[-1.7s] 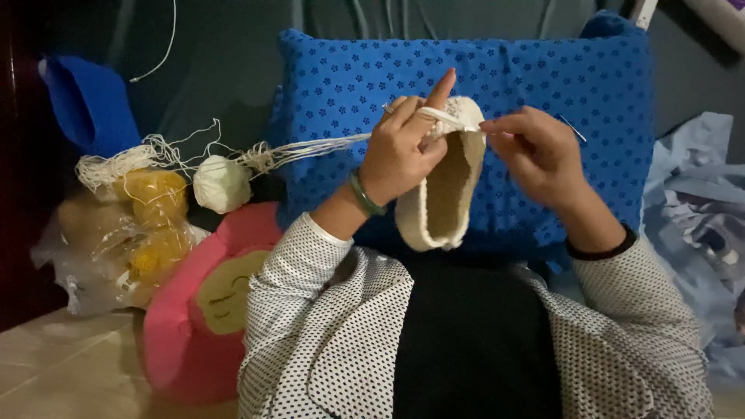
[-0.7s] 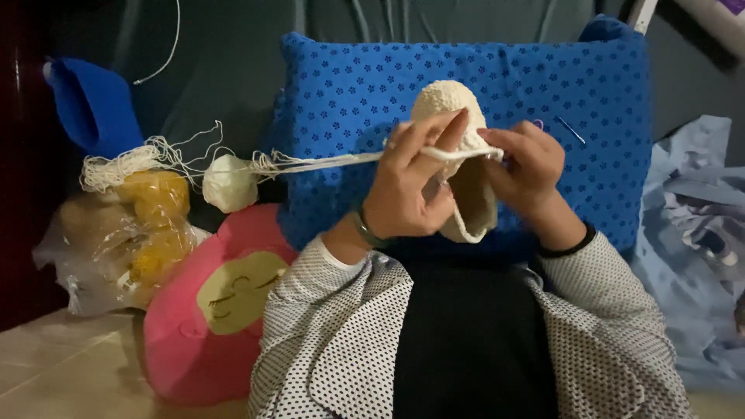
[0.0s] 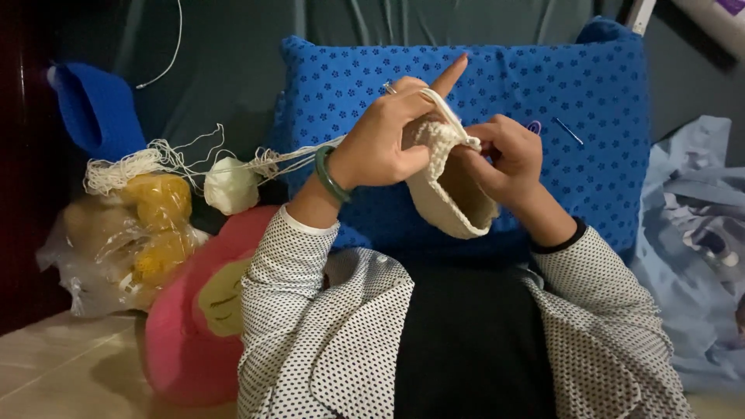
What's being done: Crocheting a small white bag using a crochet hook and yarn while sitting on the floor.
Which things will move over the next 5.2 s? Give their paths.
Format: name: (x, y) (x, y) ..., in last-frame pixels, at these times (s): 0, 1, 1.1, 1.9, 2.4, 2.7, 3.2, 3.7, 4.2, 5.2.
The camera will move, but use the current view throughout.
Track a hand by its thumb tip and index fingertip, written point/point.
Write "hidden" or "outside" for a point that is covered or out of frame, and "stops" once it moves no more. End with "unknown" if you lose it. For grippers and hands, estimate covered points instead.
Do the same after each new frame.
white yarn strands: (297, 156) (292, 156) (292, 156) (289, 157) (290, 157) (290, 156) (290, 156) (288, 157) (285, 159) (274, 163)
left hand: (428, 150)/(449, 126) (440, 140)/(452, 114) (440, 139)/(453, 114) (436, 146)/(450, 117) (434, 145)/(450, 117) (434, 134)/(450, 113) (436, 127)/(443, 117) (439, 134)/(439, 121) (434, 135)/(433, 129) (427, 144)/(429, 131)

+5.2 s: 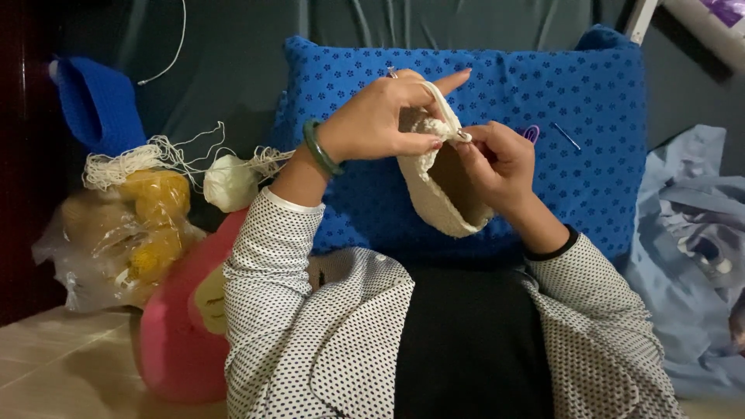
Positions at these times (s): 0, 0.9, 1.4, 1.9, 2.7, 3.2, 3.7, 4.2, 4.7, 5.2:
small white crocheted bag: (442, 176) (454, 166) (450, 158) (451, 160) (452, 161) (453, 198) (456, 199) (453, 200) (451, 172) (450, 142)
crochet hook with pink handle: hidden (486, 112) (478, 108) (481, 106) (492, 103) (484, 124) (487, 131) (480, 129) (460, 132) (505, 144)
white yarn strands: (279, 158) (311, 146) (266, 163) (284, 154) (312, 144) (309, 141) (314, 136) (313, 137) (313, 138) (324, 139)
left hand: (433, 143)/(435, 131) (450, 114)/(453, 99) (424, 107)/(429, 52) (437, 90)/(434, 95) (444, 115)/(460, 84) (447, 134)/(470, 65) (451, 138)/(463, 102) (445, 145)/(459, 99) (432, 135)/(444, 128) (448, 127)/(471, 88)
right hand: (460, 147)/(458, 140) (476, 126)/(469, 112) (459, 129)/(475, 124) (463, 121)/(471, 112) (489, 116)/(482, 84) (488, 127)/(474, 107) (486, 135)/(471, 113) (480, 144)/(474, 112) (490, 129)/(467, 132) (498, 131)/(480, 120)

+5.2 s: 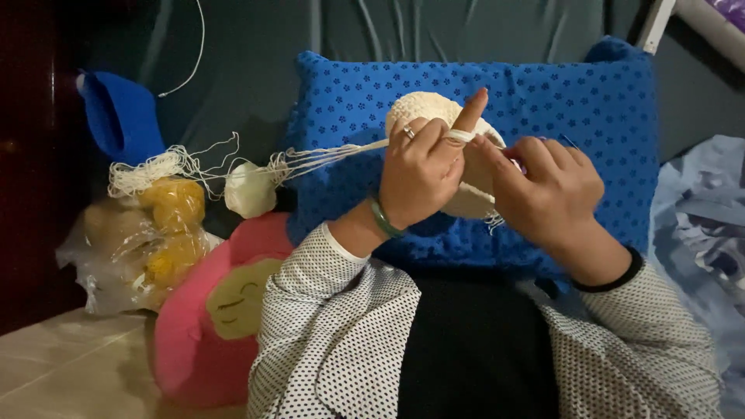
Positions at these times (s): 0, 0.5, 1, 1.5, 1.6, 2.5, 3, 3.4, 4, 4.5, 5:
small white crocheted bag: (454, 157) (461, 161) (465, 180) (463, 195) (463, 195) (465, 194) (458, 179) (456, 176) (455, 196) (449, 194) (450, 192)
crochet hook with pink handle: (508, 158) (497, 153) (488, 149) (500, 156) (497, 156) (482, 146) (504, 162) (501, 160) (497, 157) (500, 142) (499, 142)
left hand: (452, 142)/(473, 106) (461, 147)/(460, 132) (462, 155)/(464, 86) (461, 157)/(467, 151) (455, 160)/(461, 156) (454, 164)/(468, 148) (454, 156)/(461, 148) (458, 150)/(469, 112) (452, 159)/(448, 156) (471, 164)/(484, 115) (444, 140)/(478, 110)
right hand: (501, 146)/(483, 136) (481, 140)/(502, 131) (487, 156)/(487, 146) (509, 149)/(498, 147) (509, 157)/(498, 151) (504, 149)/(476, 139) (500, 169)/(472, 158) (485, 156)/(477, 139) (495, 147)/(480, 142) (503, 147)/(488, 132) (501, 144)/(486, 130)

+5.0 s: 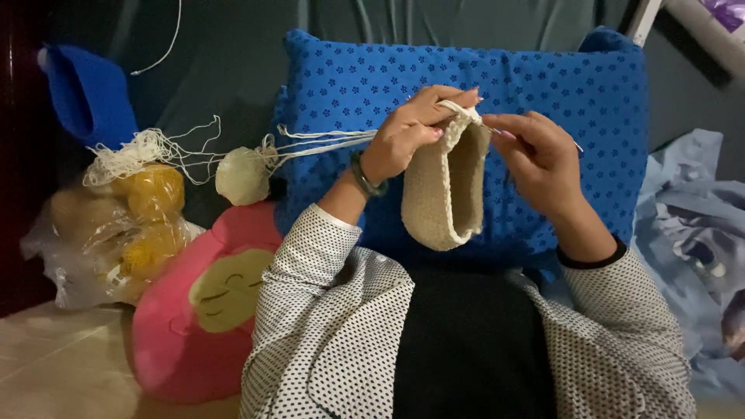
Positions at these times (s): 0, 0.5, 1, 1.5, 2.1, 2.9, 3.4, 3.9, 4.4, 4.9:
small white crocheted bag: (446, 182) (445, 182) (443, 181) (443, 181) (442, 181) (444, 190) (462, 173) (449, 192) (448, 196) (440, 204)
crochet hook with pink handle: (497, 132) (495, 130) (493, 131) (493, 131) (490, 131) (488, 135) (492, 127) (493, 136) (497, 137) (503, 150)
left hand: (442, 127)/(479, 97) (451, 144)/(478, 99) (457, 147)/(479, 95) (454, 151)/(477, 96) (470, 133)/(473, 112) (467, 142)/(463, 137) (472, 138)/(473, 84) (474, 149)/(470, 139) (474, 153)/(468, 141) (467, 165)/(460, 158)
right hand: (499, 133)/(485, 118) (502, 131)/(483, 110) (500, 133)/(483, 112) (496, 132)/(481, 114) (497, 131)/(480, 114) (493, 137)/(476, 116) (496, 134)/(484, 112) (496, 132)/(490, 131) (497, 136)/(493, 131) (503, 143)/(508, 158)

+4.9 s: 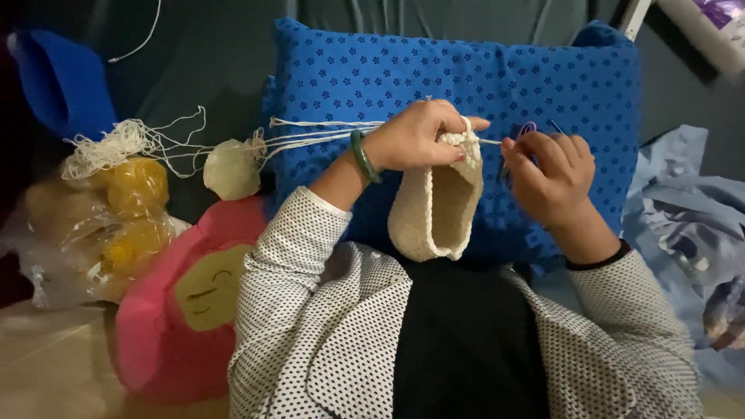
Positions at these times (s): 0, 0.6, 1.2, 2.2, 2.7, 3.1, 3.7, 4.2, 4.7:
small white crocheted bag: (436, 198) (434, 207) (449, 191) (448, 174) (448, 183) (453, 180) (443, 170) (442, 173) (445, 180)
crochet hook with pink handle: (501, 143) (507, 158) (476, 135) (469, 189) (463, 201) (474, 191) (485, 133) (493, 129) (482, 129)
left hand: (464, 159)/(456, 152) (455, 169)/(442, 168) (435, 155)/(448, 94) (441, 172)/(442, 162) (455, 193)/(470, 157) (458, 182)/(471, 140) (448, 137)/(451, 129) (457, 136)/(478, 91) (443, 123)/(458, 120)
right hand: (500, 136)/(505, 152) (527, 150)/(526, 156) (499, 139)/(480, 134) (474, 183)/(450, 192) (472, 201)/(454, 203) (479, 190)/(463, 194) (504, 133)/(480, 134) (497, 139)/(490, 125) (494, 122)/(473, 127)

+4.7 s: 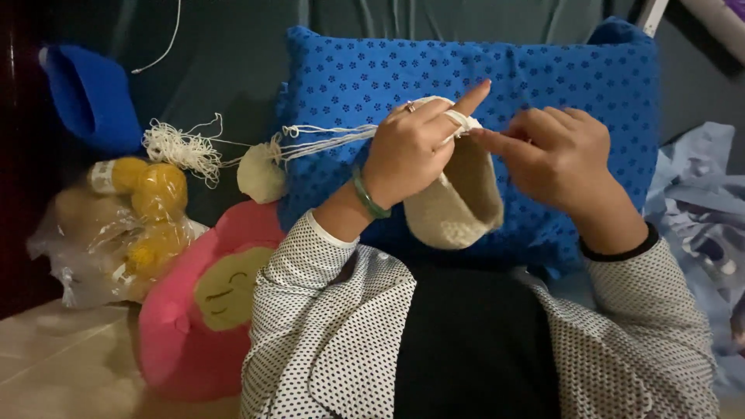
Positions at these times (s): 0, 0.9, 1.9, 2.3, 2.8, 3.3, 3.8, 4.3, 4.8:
small white crocheted bag: (453, 184) (457, 171) (459, 162) (456, 184) (444, 192) (439, 194) (455, 198) (437, 207) (433, 210)
crochet hook with pink handle: (490, 133) (501, 139) (488, 135) (484, 134) (497, 144) (489, 142) (496, 135) (491, 144) (492, 149)
white yarn strands: (329, 139) (336, 139) (336, 140) (329, 142) (334, 139) (335, 139) (345, 139) (337, 141) (331, 141)
left hand: (450, 127)/(465, 125) (460, 120)/(490, 88) (465, 131)/(459, 122) (454, 140)/(459, 126) (460, 141)/(476, 137) (468, 148)/(462, 145) (477, 128)/(495, 91) (464, 156)/(450, 157) (462, 161)/(471, 154)
right hand: (502, 125)/(481, 131) (483, 135)/(475, 122) (486, 135)/(493, 123) (497, 147)/(486, 130) (504, 148)/(500, 155) (494, 148)/(476, 128) (495, 145)/(476, 119) (497, 147)/(491, 143) (501, 147)/(497, 159)

